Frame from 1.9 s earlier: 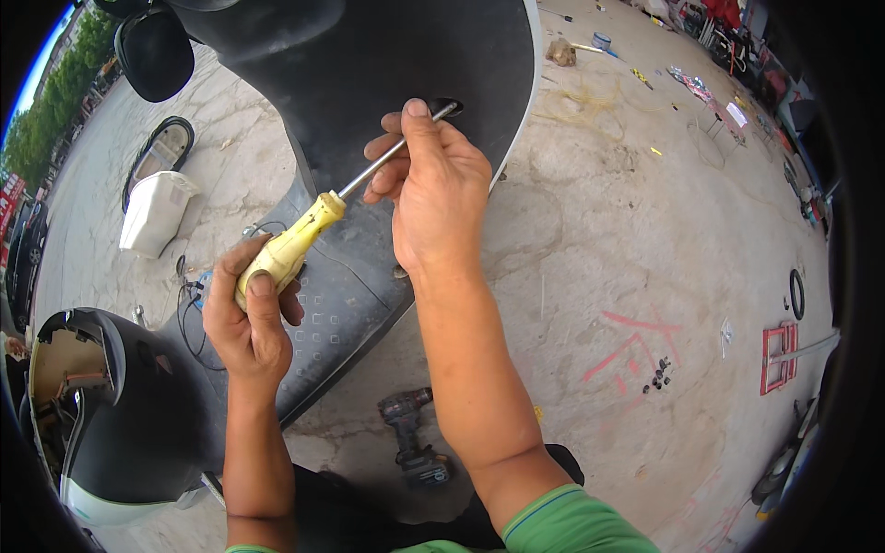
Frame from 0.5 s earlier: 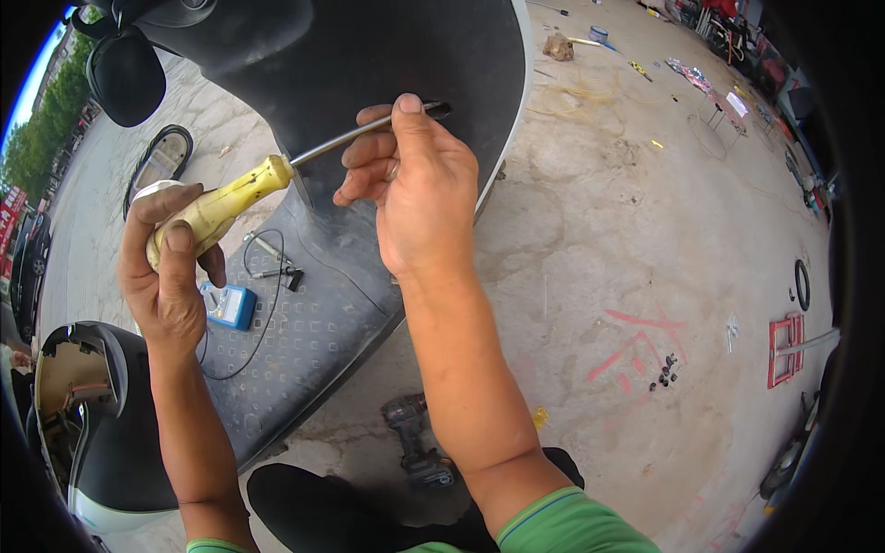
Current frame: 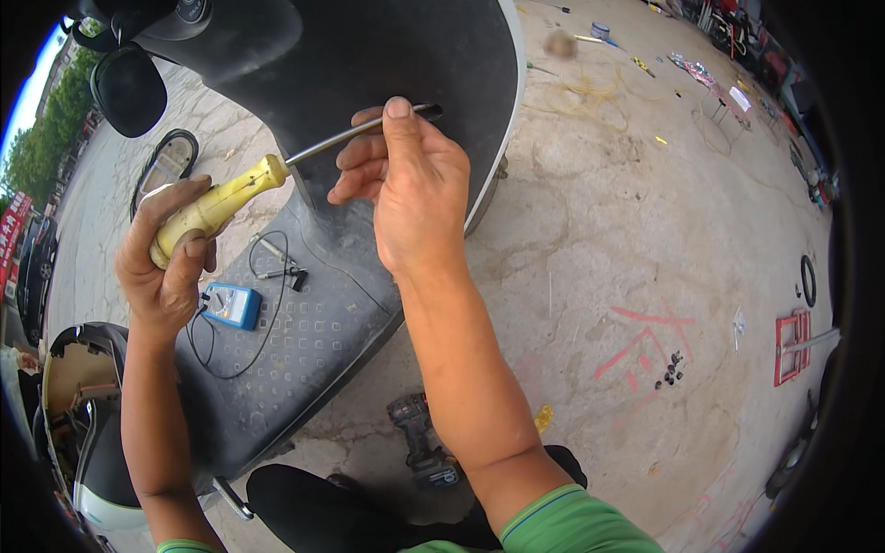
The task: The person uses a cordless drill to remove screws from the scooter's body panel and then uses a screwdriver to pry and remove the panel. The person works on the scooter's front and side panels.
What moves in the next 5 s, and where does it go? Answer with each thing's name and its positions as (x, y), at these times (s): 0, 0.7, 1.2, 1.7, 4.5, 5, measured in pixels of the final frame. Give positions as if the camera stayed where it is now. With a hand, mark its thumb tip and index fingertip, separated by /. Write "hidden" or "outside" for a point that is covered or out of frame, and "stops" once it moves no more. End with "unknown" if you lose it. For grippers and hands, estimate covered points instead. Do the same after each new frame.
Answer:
yellow-handled screwdriver: (271, 171) (310, 222) (318, 229) (296, 209) (329, 234) (313, 226)
left hand: (199, 240)/(198, 190) (269, 292)/(251, 244) (274, 305)/(256, 253) (256, 278)/(243, 229) (331, 309)/(301, 258) (310, 292)/(288, 240)
right hand: (402, 97)/(355, 129) (400, 109)/(364, 152) (409, 109)/(367, 149) (404, 105)/(360, 143) unknown

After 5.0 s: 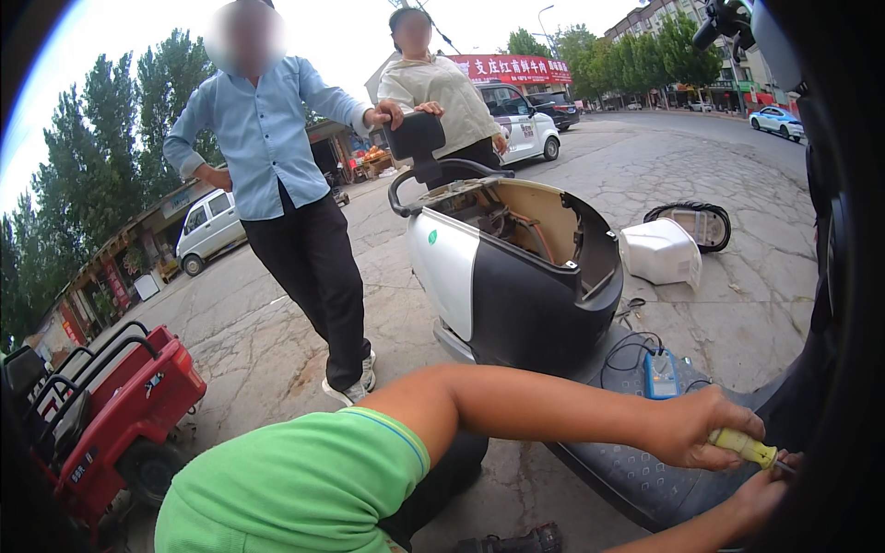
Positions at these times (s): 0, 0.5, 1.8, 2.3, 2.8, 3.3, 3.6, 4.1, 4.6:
yellow-handled screwdriver: (762, 455) (766, 452) (764, 451) (749, 471) (748, 478) outside outside outside (709, 496)
left hand: (725, 470)/(753, 441) (734, 459)/(756, 432) (723, 456)/(755, 426) (712, 471)/(733, 450) (697, 487)/(721, 460) (717, 540)/(724, 535) outside outside (640, 495)/(697, 493)

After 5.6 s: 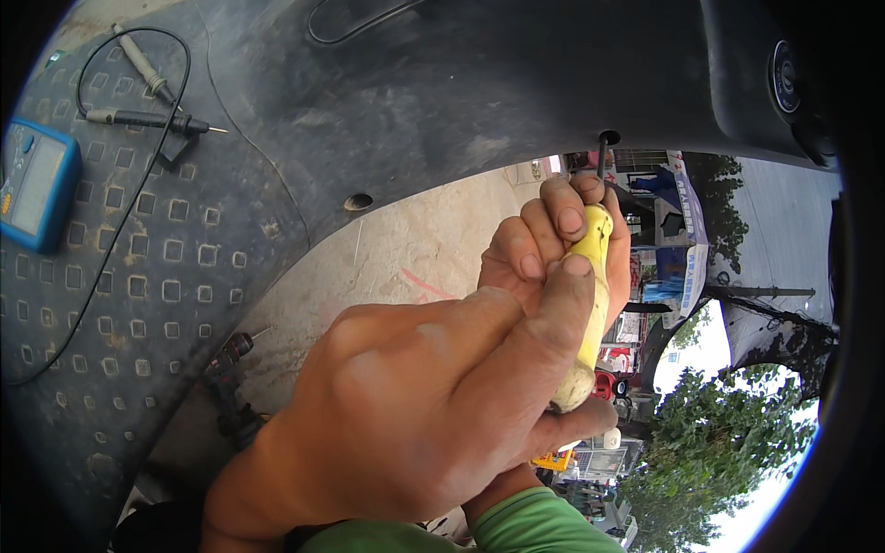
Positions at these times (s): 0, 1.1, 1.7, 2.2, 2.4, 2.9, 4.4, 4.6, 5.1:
yellow-handled screwdriver: (590, 242) (594, 219) (601, 171) (598, 157) (613, 164) (602, 214) (619, 183) (593, 202) (583, 168)
left hand: (581, 418)/(594, 271) (593, 381)/(587, 215) (597, 317)/(605, 162) (573, 256)/(650, 167) (575, 250)/(667, 207) (583, 323)/(561, 269) (604, 328)/(616, 198) (582, 302)/(602, 176) (479, 241)/(611, 160)
right hand: (619, 196)/(596, 192) (623, 178)/(597, 172) (612, 170)/(614, 158) (615, 166)/(613, 150) (622, 171)/(614, 152) (621, 174)/(601, 168) (629, 182)/(607, 162) (637, 190)/(602, 140) (605, 176)/(573, 118)

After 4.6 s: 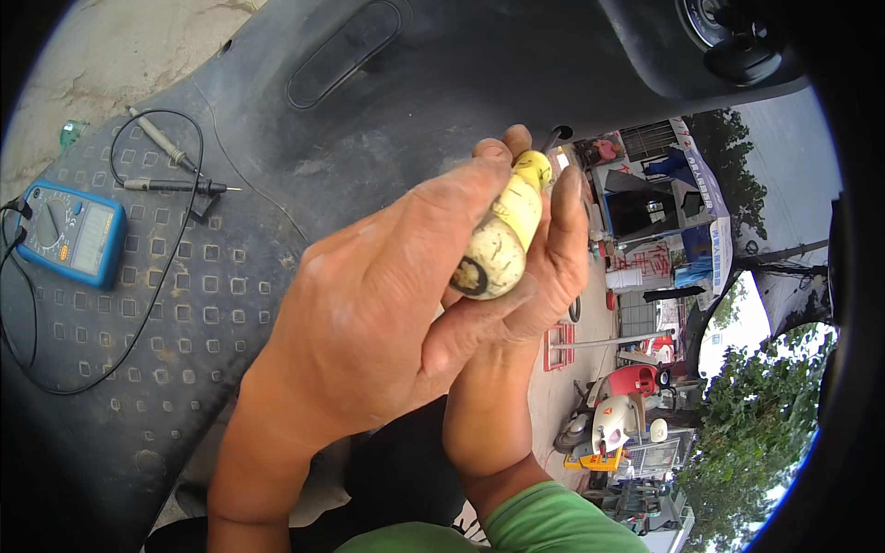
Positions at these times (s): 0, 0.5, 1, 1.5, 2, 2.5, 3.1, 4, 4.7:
yellow-handled screwdriver: (523, 194) (517, 167) (489, 150) (486, 168) (513, 175) (519, 172) (532, 186) (507, 167) (490, 153)
left hand: (522, 281)/(502, 172) (416, 244)/(496, 157) (484, 156)/(388, 216) (423, 257)/(407, 194) (423, 283)/(467, 186) (490, 253)/(476, 171) (489, 280)/(453, 193) (481, 300)/(452, 184) (443, 291)/(366, 176)
right hand: (581, 173)/(529, 137) (532, 169)/(494, 126) (512, 168)/(480, 126) (499, 165)/(449, 140) (517, 174)/(478, 147) (512, 172)/(476, 138) (558, 176)/(507, 142) (539, 163)/(486, 144) (537, 161)/(486, 148)

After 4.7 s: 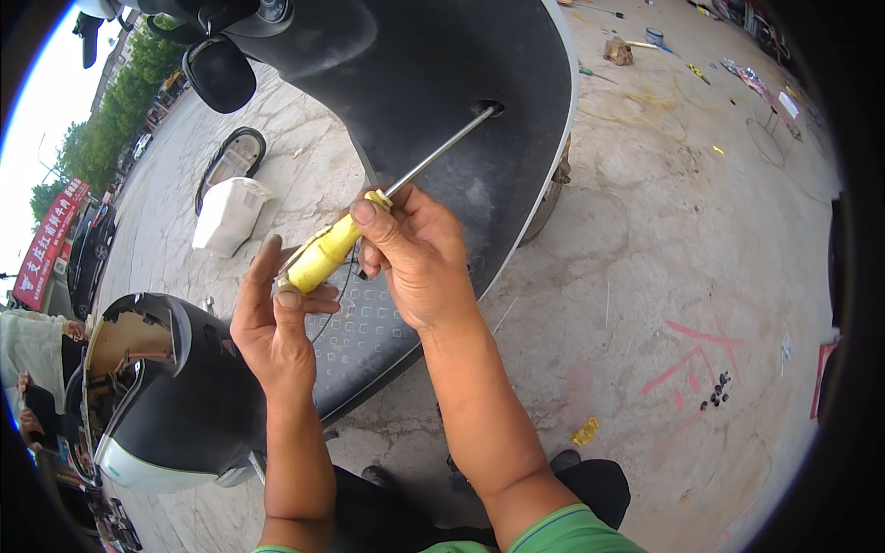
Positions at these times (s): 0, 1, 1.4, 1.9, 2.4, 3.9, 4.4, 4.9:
yellow-handled screwdriver: (375, 205) (382, 204) (372, 209) (370, 224) (370, 223) (330, 262) (320, 280) (297, 270)
small dark screw: hidden hidden hidden hidden hidden (480, 143) (469, 204) (662, 364)
left hand: (301, 286)/(294, 253) (301, 293)/(290, 249) (295, 287)/(291, 245) (318, 295)/(304, 257) (317, 294)/(315, 259) (266, 309)/(284, 286) (249, 302)/(274, 285) (248, 282)/(272, 263)
right hand: (365, 200)/(365, 206) (369, 196)/(363, 196) (374, 197)/(364, 190) (372, 203)/(365, 195) (373, 203)/(367, 197) (425, 183)/(389, 195) (548, 162)/(502, 168) (585, 308)/(584, 310)

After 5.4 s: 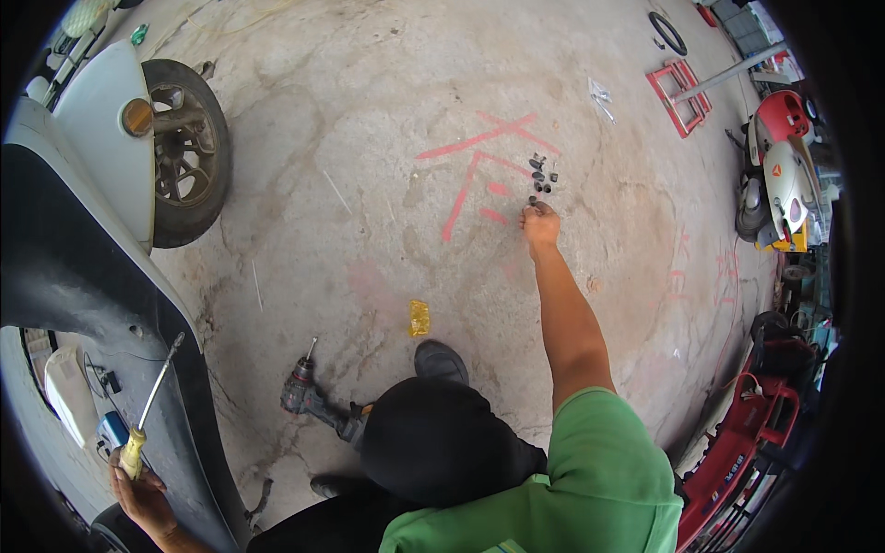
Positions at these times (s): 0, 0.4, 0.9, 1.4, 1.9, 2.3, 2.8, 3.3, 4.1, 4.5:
yellow-handled screwdriver: (138, 434) (164, 440) (155, 435) (167, 403) (168, 407) stops
left hand: (113, 471)/(115, 446) (136, 483)/(148, 467) (156, 483)/(164, 465) (187, 453)/(170, 444) (186, 441)/(165, 433) (190, 441)/(168, 432) (192, 444)/(171, 434) (191, 445)/(168, 435) (197, 443)/(175, 433) (198, 445)/(175, 435)
right hand: (524, 208)/(528, 203) (355, 278)/(355, 265) (131, 376)/(154, 386) (149, 347)/(156, 360) (147, 347)/(161, 369) (149, 346)/(163, 368) stops

